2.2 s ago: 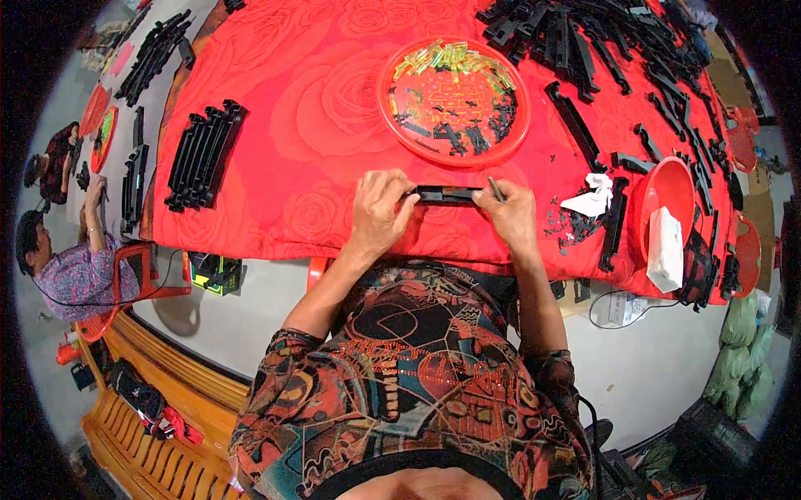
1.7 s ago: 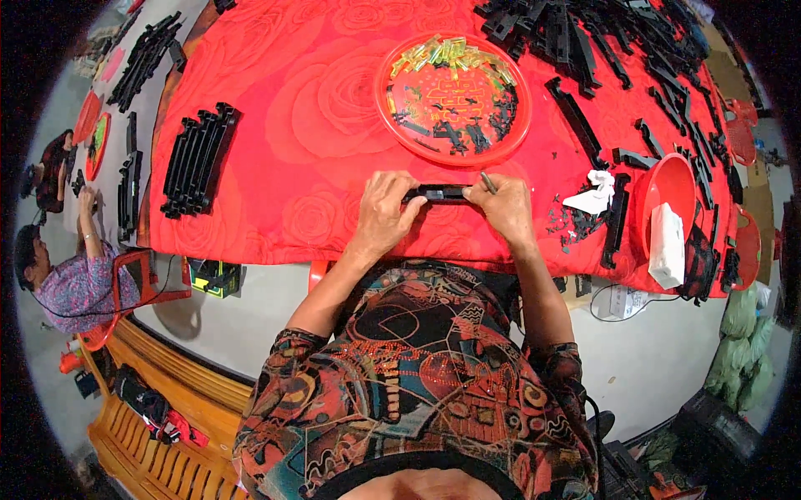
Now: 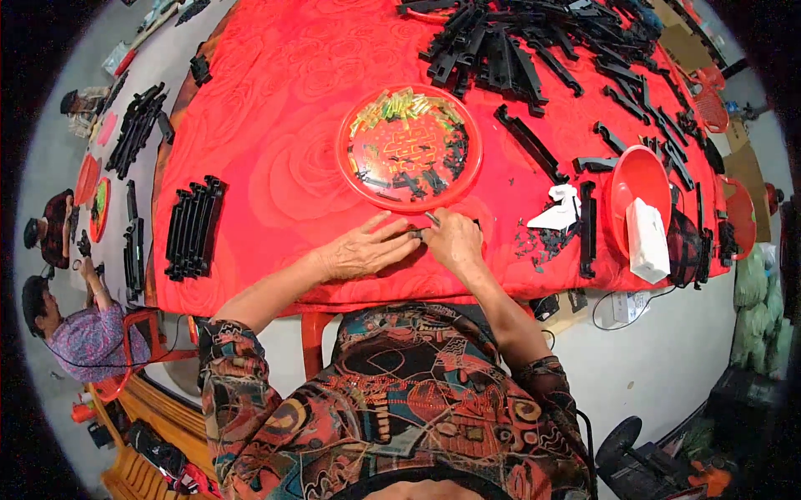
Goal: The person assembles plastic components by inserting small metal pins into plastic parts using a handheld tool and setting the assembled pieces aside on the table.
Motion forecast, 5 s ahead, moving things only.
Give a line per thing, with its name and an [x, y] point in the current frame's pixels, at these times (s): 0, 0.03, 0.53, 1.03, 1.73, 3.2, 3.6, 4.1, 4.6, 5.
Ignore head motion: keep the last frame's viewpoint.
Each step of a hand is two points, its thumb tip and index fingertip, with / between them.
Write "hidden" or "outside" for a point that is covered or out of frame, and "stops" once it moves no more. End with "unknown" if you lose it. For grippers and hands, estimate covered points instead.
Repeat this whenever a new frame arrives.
long black plastic housing: [418, 234] [418, 233] [420, 238] [423, 240] [431, 235] [420, 254] stops
slim metal hand tool: [433, 219] [433, 218] [434, 224] [435, 233] [483, 219] [481, 223] [500, 186] [522, 190] [487, 239] [460, 251]
left hand: [386, 262]/[414, 244] [386, 262]/[413, 244] [392, 265]/[414, 246] [397, 267]/[417, 249] [404, 258]/[421, 242] [412, 267]/[418, 253] [414, 266]/[414, 253] [403, 266]/[406, 256] stops
right hand: [429, 231]/[439, 226] [428, 230]/[440, 227] [429, 234]/[439, 231] [430, 237]/[441, 237] [488, 206]/[478, 214] [486, 212]/[488, 215] [503, 185]/[505, 182] [518, 196]/[522, 187] [489, 238]/[491, 233] [461, 249]/[464, 245]

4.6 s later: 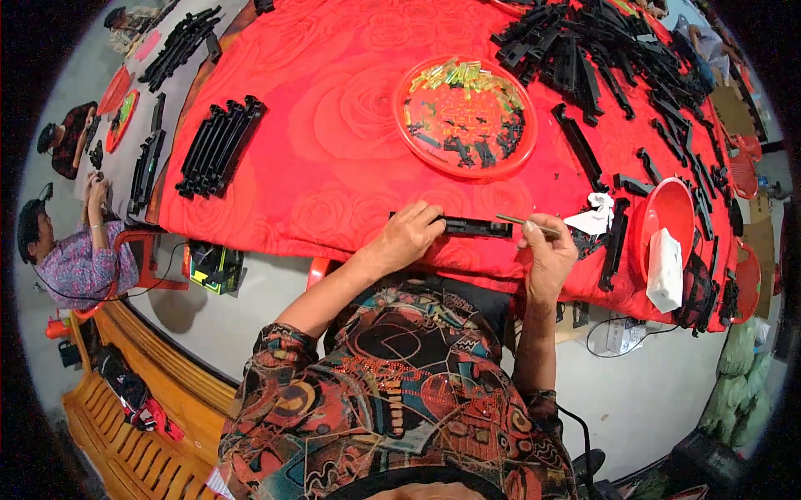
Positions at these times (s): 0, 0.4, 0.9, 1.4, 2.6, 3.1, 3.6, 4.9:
slim metal hand tool: [527, 224] [495, 231] [488, 229] [487, 230] [478, 241] [494, 229] stops
left hand: [434, 232]/[437, 228] [435, 236]/[440, 226] [439, 236]/[451, 226] [436, 234]/[446, 224] [437, 236]/[448, 227] [441, 235]/[455, 225] stops
right hand: [529, 222]/[531, 219] [497, 228]/[500, 226] [488, 225]/[490, 224] [486, 227]/[489, 224] [479, 240]/[482, 234] [496, 226]/[497, 221] [490, 228]/[492, 224] [486, 223]/[491, 223]

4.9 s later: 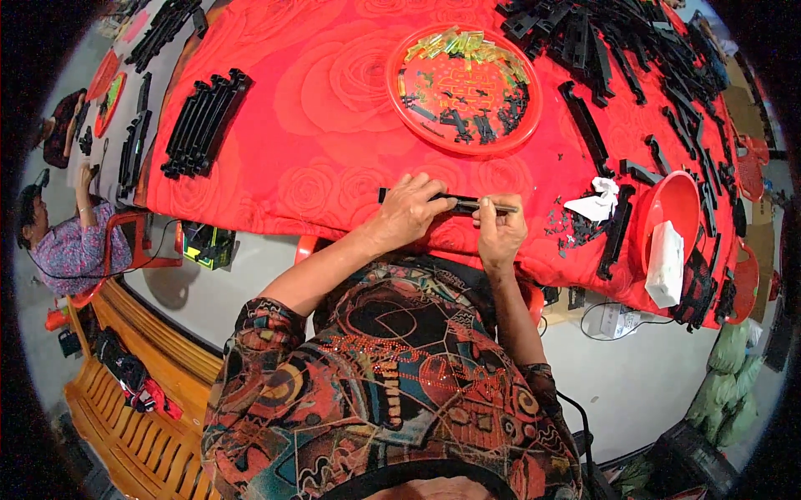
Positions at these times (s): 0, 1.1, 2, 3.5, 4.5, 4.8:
long black plastic housing: [447, 203] [446, 200] [445, 198] [415, 181] [443, 198] [439, 198]
slim metal hand tool: [488, 205] [484, 206] [532, 181] [550, 213] [514, 210] [492, 206]
left hand: [439, 211]/[450, 203] [440, 210]/[449, 204] [431, 207]/[430, 201] [440, 193]/[423, 183] [427, 210]/[439, 202] [424, 210]/[439, 200]
right hand: [483, 200]/[488, 201] [478, 204]/[485, 204] [539, 175]/[538, 177] [559, 207]/[557, 208] [518, 205]/[523, 199] [493, 201]/[499, 198]

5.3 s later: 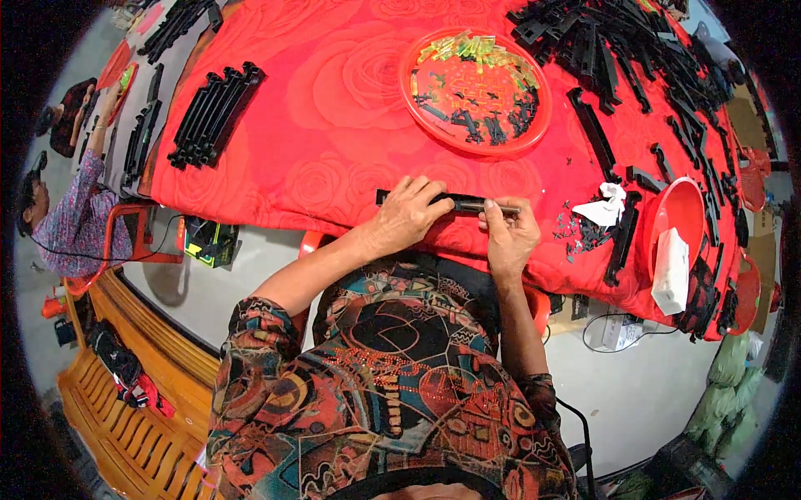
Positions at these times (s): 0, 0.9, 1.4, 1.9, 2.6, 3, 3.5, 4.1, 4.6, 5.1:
long black plastic housing: [444, 201] [440, 204] [425, 204] [251, 115] [245, 105] stops
long black plastic housing: [595, 132] [595, 132] [595, 132] [595, 132] [595, 132] [595, 132] [595, 132] [595, 132] [595, 134] [563, 118]
slim metal hand tool: [491, 206] [490, 215] [504, 210] [502, 210] [498, 209] [546, 164] [556, 178] [576, 168] hidden hidden
left hand: [438, 215]/[448, 205] [440, 220]/[451, 208] [425, 217]/[431, 206] [263, 115]/[254, 114] [259, 109]/[224, 108] [274, 106]/[230, 89] [403, 142]/[395, 116] [436, 148]/[429, 115] [440, 160]/[441, 135] [434, 144]/[437, 121]
right hand: [491, 202]/[496, 203] [490, 209]/[494, 208] [509, 206]/[512, 205] [509, 203]/[514, 205] [504, 202]/[510, 204] [559, 156]/[558, 161] [582, 160]/[567, 167] [603, 151]/[585, 157] [592, 145]/[607, 143] [566, 152]/[578, 135]

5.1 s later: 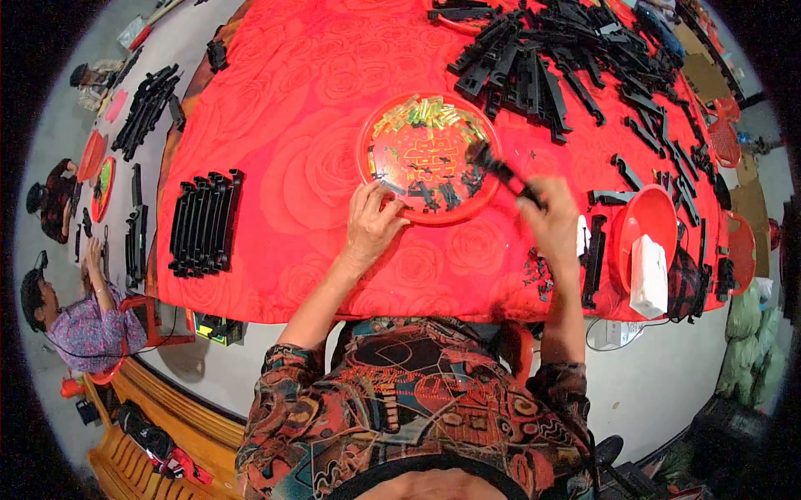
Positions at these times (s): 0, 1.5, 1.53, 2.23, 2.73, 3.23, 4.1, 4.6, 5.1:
long black plastic housing: [511, 179] [436, 260] [436, 260] [436, 260] [436, 260] [443, 261] [443, 263] [439, 268] [436, 272]
slim metal hand tool: hidden [453, 173] [459, 172] [527, 218] [517, 237] [490, 260] [490, 280] [447, 232] [442, 248]
thin black pin: hidden hidden hidden [509, 209] [501, 226] stops
left hand: [402, 219]/[400, 200] [391, 231]/[389, 219] [391, 230]/[390, 218] [430, 124]/[426, 117] [428, 246]/[428, 238] [434, 255]/[432, 248] [427, 255]/[422, 245] [425, 262]/[423, 249] [424, 265]/[423, 251]
right hand: [521, 204]/[530, 185] [453, 177]/[461, 171] [457, 175]/[464, 169] [512, 211]/[520, 214] [508, 231]/[516, 229] [478, 257]/[483, 255] [508, 253]/[493, 263] [450, 241]/[450, 233] [446, 266]/[445, 247]

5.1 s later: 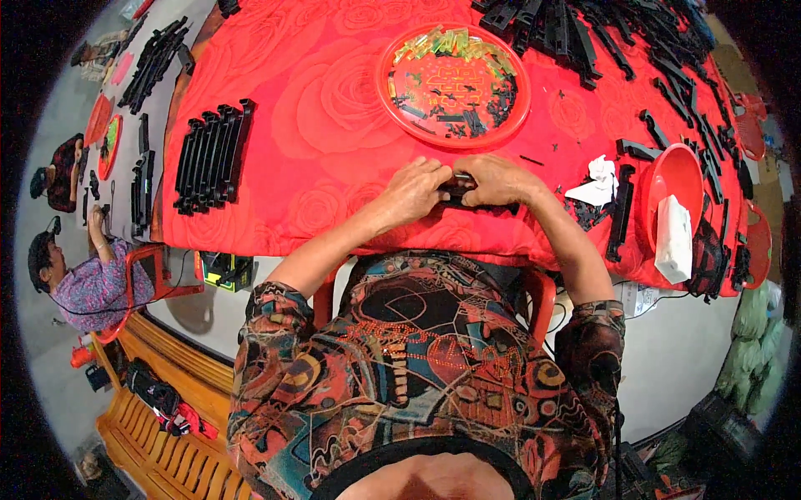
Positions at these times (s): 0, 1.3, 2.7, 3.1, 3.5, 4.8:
slim metal hand tool: [463, 180] hidden [479, 189] [483, 186] [483, 188] [513, 182]
left hand: [444, 198]/[443, 183] [451, 192]/[444, 181] [443, 206]/[453, 196] [442, 206]/[452, 196] [444, 205]/[451, 197] [449, 207]/[459, 197]
right hand: [467, 200]/[466, 181] [488, 147]/[492, 150] [484, 189]/[488, 188] [484, 186]/[488, 187] [486, 185]/[490, 187] [511, 176]/[510, 177]

